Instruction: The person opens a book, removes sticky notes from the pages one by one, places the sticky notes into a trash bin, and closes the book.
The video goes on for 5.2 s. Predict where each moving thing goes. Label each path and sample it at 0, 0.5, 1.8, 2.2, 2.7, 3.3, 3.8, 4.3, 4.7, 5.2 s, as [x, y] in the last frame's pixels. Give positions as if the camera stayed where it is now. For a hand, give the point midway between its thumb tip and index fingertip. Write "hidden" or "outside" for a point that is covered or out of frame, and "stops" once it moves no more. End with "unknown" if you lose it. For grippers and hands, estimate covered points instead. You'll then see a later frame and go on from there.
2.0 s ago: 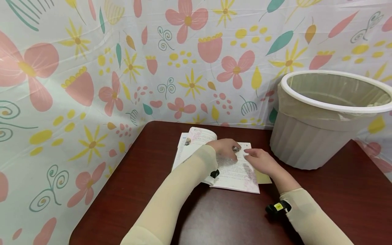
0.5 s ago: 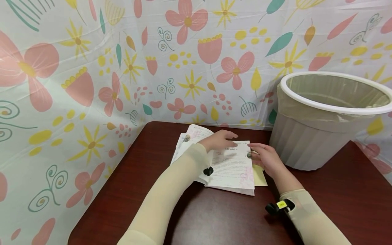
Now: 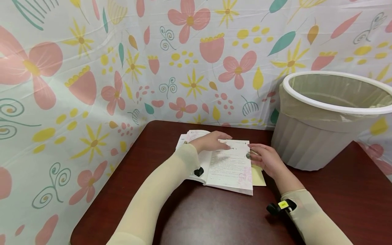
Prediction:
left hand: [238, 143] [223, 151] [195, 158] [190, 157] [186, 158] [182, 156] [184, 155] [189, 157] [197, 151] [206, 148]
right hand: [256, 145] [257, 145] [243, 125] [229, 129] [208, 144] [201, 165] [200, 170] [203, 170] [211, 169] [234, 165]

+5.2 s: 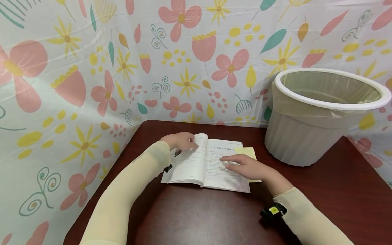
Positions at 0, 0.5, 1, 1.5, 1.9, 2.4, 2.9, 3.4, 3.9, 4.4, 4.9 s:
left hand: [200, 147] [212, 141] [228, 137] [238, 140] [239, 151] [239, 155] unknown
right hand: [229, 163] [241, 159] [246, 153] [247, 148] [248, 147] [248, 146] [251, 147] [252, 147] [252, 149] stops

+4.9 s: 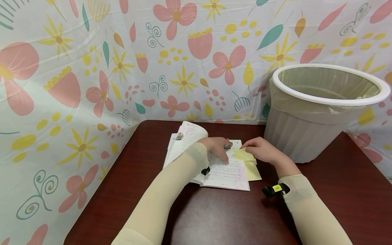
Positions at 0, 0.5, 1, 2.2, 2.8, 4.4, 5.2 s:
yellow sticky note: [244, 155] [244, 155] [244, 156] [244, 144] [259, 109] hidden hidden
right hand: [250, 149] [249, 149] [249, 147] [252, 134] [268, 96] unknown

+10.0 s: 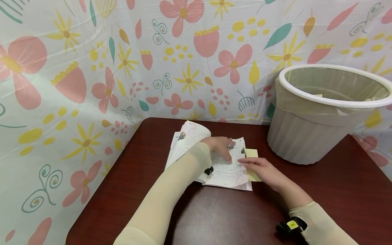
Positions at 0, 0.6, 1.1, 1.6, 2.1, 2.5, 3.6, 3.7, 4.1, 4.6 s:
left hand: [241, 153] [242, 151] [241, 149] [230, 155] [211, 161] [201, 157] [188, 153] [188, 153] [185, 153] [181, 152]
right hand: [247, 163] [241, 173] [241, 173] [241, 173] [241, 173] [242, 172] [241, 137] [237, 134] [223, 133] [200, 154]

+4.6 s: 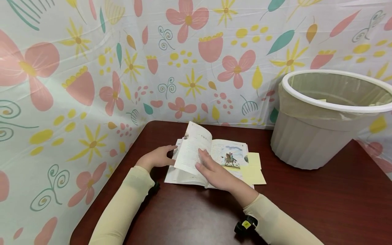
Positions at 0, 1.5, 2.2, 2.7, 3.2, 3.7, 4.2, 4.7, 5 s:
left hand: [184, 154] [196, 150] [199, 150] [203, 152] [217, 143] [230, 141] [241, 137] [249, 148] [249, 158]
right hand: [203, 156] [200, 178] [213, 177] [234, 178] [250, 171] [253, 170] [256, 168] stops

